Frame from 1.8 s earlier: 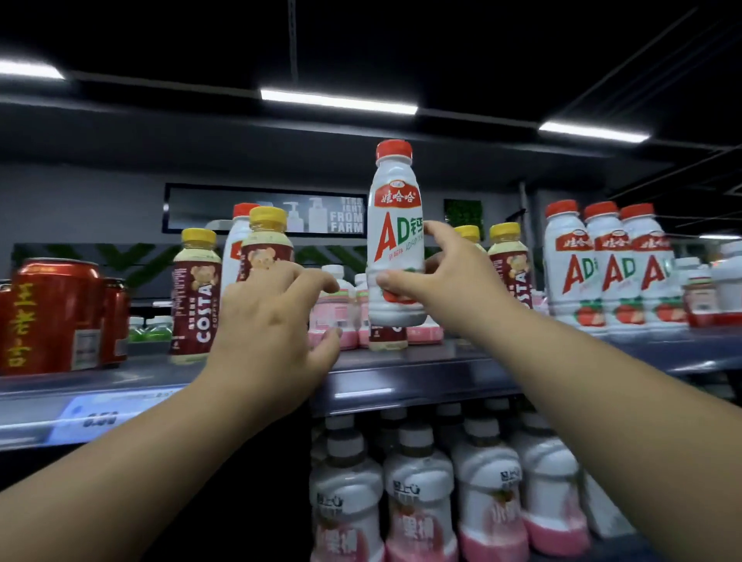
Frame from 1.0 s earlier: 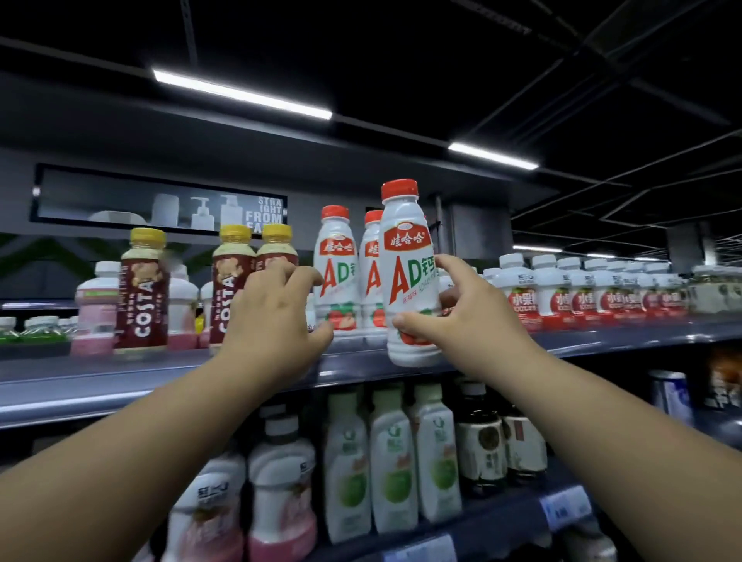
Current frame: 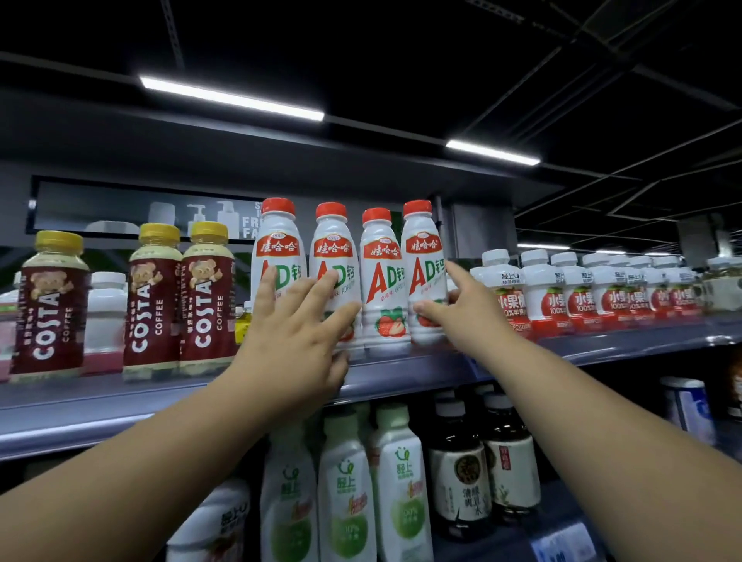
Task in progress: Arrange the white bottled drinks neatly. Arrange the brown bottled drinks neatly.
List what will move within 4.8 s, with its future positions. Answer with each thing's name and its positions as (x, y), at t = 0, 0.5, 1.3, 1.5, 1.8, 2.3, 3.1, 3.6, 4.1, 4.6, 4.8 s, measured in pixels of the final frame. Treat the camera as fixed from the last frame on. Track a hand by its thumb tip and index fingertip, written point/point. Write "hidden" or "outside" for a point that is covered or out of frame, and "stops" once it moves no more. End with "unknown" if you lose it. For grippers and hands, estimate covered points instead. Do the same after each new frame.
brown Costa coffee bottle: (153, 301) (153, 301) (153, 296) (159, 293) (103, 290) outside outside stops
brown Costa coffee bottle: (208, 298) (208, 298) (202, 289) (207, 287) (161, 289) (5, 290) stops
left hand: (347, 356)/(344, 314) (347, 355)/(346, 309) (155, 343)/(107, 288) (173, 338)/(134, 287) (111, 334)/(63, 295) outside outside outside outside outside outside
right hand: (414, 313)/(420, 276) (420, 309)/(433, 279) (169, 334)/(197, 259) (186, 327)/(217, 248) (133, 330)/(168, 237) outside/(9, 247) outside outside outside outside outside

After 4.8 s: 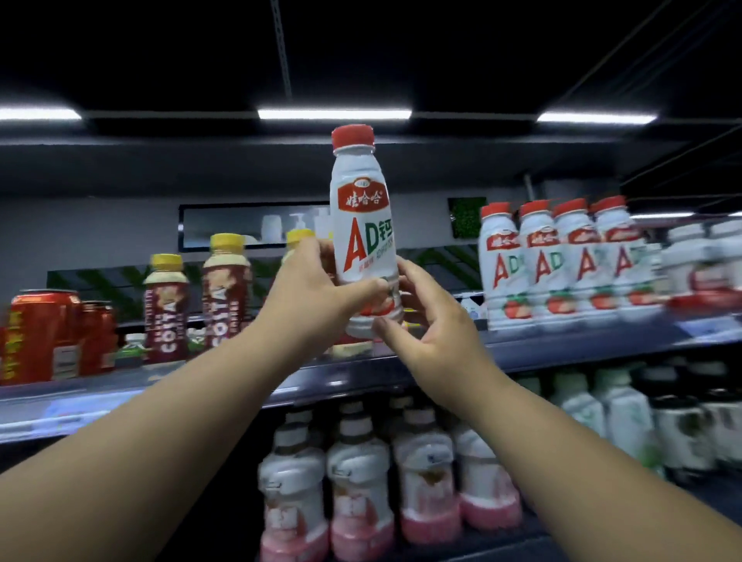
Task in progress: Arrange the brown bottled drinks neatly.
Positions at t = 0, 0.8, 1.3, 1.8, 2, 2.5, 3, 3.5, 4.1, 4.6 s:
white AD milk bottle with red cap: (364, 229) (453, 271) (459, 270) stops
brown Costa coffee bottle: (299, 246) (299, 246) (299, 246) (299, 246) (299, 246) (299, 246) (299, 246) (299, 246) (299, 246) (295, 292)
left hand: (391, 286)/(359, 254) (490, 304)/(458, 281) (501, 307)/(465, 283) (320, 324)/(309, 299) (225, 325)/(217, 308) (186, 336)/(137, 284) (173, 330)/(160, 283) (188, 333)/(172, 280) (182, 333)/(161, 272) (321, 323)/(290, 286)
right hand: (376, 317)/(390, 259) (502, 319)/(516, 267) (503, 322)/(515, 268) (368, 360)/(367, 314) (284, 362)/(282, 314) (202, 337)/(229, 266) (202, 340)/(237, 270) (204, 340)/(238, 269) (269, 331)/(280, 288) (337, 326)/(354, 302)

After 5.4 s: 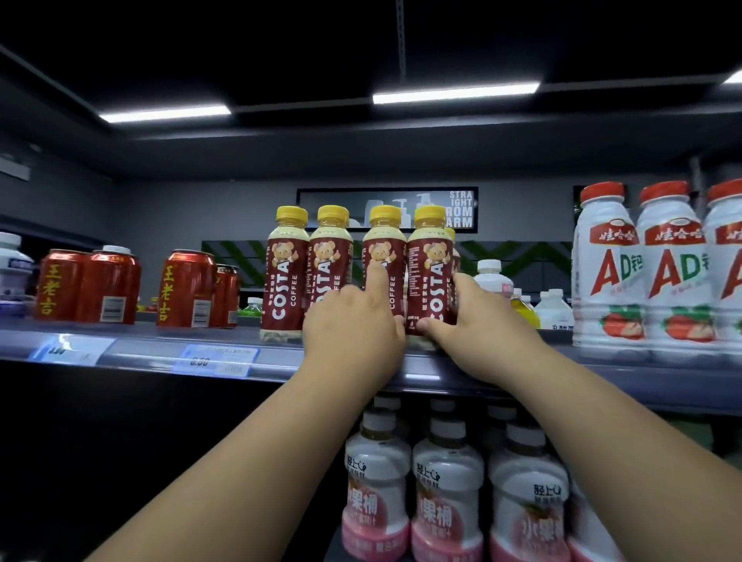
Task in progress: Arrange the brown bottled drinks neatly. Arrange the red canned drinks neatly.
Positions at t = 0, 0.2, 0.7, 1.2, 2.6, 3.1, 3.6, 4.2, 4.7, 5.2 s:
brown Costa coffee bottle: (453, 272) (453, 272) (453, 272) (461, 284) (470, 278) stops
red Wanglaoji can: (109, 289) (109, 289) (109, 289) (109, 289) (109, 289) (109, 289) (109, 289) (109, 283) (133, 287) (151, 288)
left hand: (399, 306)/(373, 256) (368, 304)/(347, 277) (413, 326)/(401, 273) (413, 333)/(405, 280) (399, 341)/(381, 288) (180, 311)/(184, 289) (122, 305)/(144, 302) (124, 296)/(91, 242) (145, 297)/(126, 246) (153, 301)/(141, 279)
right hand: (416, 319)/(439, 290) (406, 320)/(428, 293) (448, 304)/(467, 276) (435, 297)/(451, 269) (473, 304)/(503, 248) (237, 331)/(250, 281) (155, 302)/(212, 256) (163, 300)/(224, 253) (166, 301)/(224, 250) (170, 305)/(228, 248)

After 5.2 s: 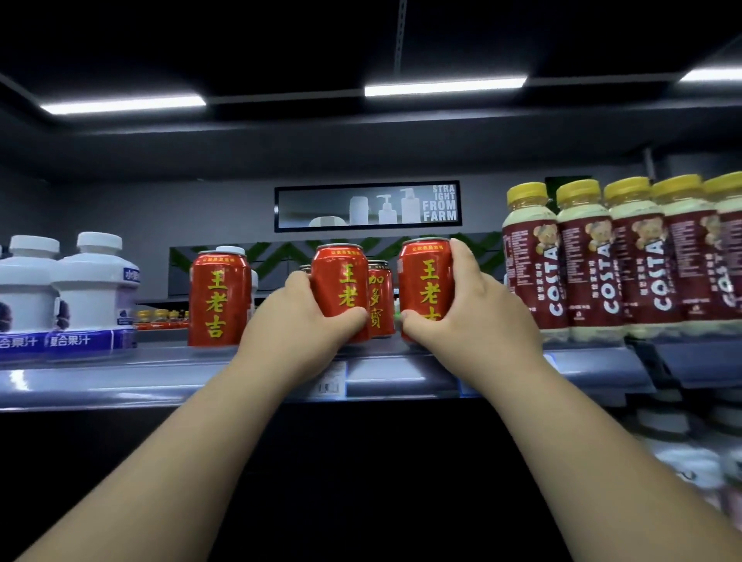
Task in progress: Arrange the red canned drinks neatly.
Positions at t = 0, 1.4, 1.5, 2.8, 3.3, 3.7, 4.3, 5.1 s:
red Wanglaoji can: (427, 290) (448, 288) stops
red Wanglaoji can: (341, 292) (395, 291) stops
red Wanglaoji can: (219, 299) (219, 299) (219, 299) (303, 292) (330, 293) (322, 287) stops
left hand: (366, 308)/(319, 282) (338, 344)/(301, 287) (292, 359)/(255, 307) (312, 314)/(270, 247) (350, 327)/(313, 247) (137, 365)/(129, 307) outside outside
right hand: (402, 310)/(455, 235) (423, 316)/(460, 255) (422, 316)/(451, 262) (393, 319)/(443, 252) (401, 318)/(461, 246) (183, 389)/(203, 329) outside outside

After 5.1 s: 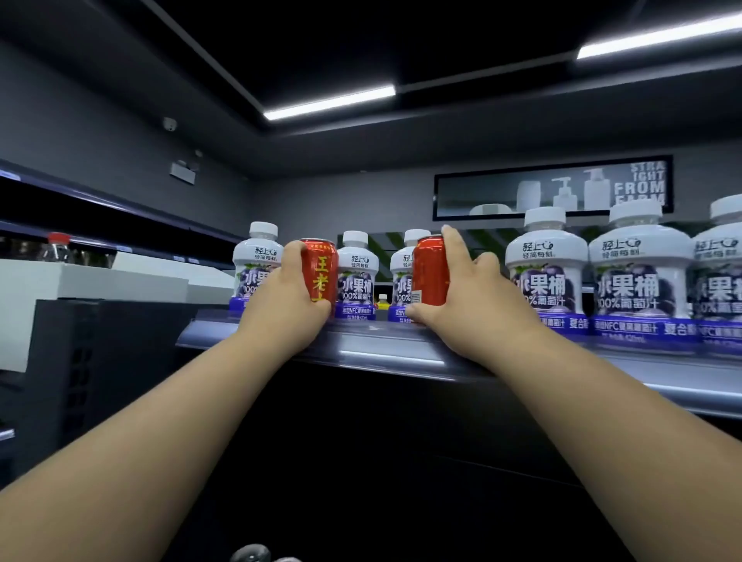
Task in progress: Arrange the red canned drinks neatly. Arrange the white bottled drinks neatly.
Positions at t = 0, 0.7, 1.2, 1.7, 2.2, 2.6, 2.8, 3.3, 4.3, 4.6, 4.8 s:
red Wanglaoji can: (432, 278) (639, 255) outside outside outside outside outside outside outside stops
red Wanglaoji can: (318, 276) (534, 217) outside outside outside outside outside outside outside stops
left hand: (324, 297)/(301, 243) (556, 257)/(526, 150) outside outside outside outside outside outside outside outside outside/(692, 359)
right hand: (404, 307)/(448, 222) (643, 296)/(737, 154) outside outside outside outside outside outside outside outside outside

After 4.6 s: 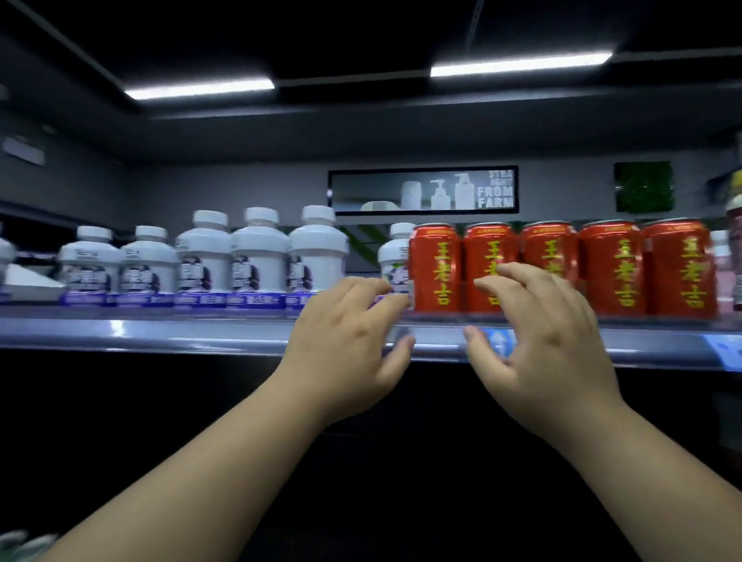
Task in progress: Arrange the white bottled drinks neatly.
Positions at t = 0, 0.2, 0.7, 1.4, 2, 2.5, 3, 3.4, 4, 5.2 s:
white grape juice bottle with purple label: (89, 267) (89, 267) (89, 267) (81, 268) (61, 262) (37, 263) (32, 262) stops
left hand: (400, 337)/(390, 307) (246, 329)/(240, 317) (23, 309)/(32, 292) outside outside outside outside outside (157, 287)/(129, 241) (163, 288)/(138, 227)
right hand: (467, 328)/(474, 289) (335, 320)/(344, 286) (100, 313)/(116, 280) (48, 294)/(77, 239) outside/(63, 250) outside/(39, 251) outside/(39, 250) outside/(35, 244) (173, 285)/(212, 238) (163, 288)/(202, 217)

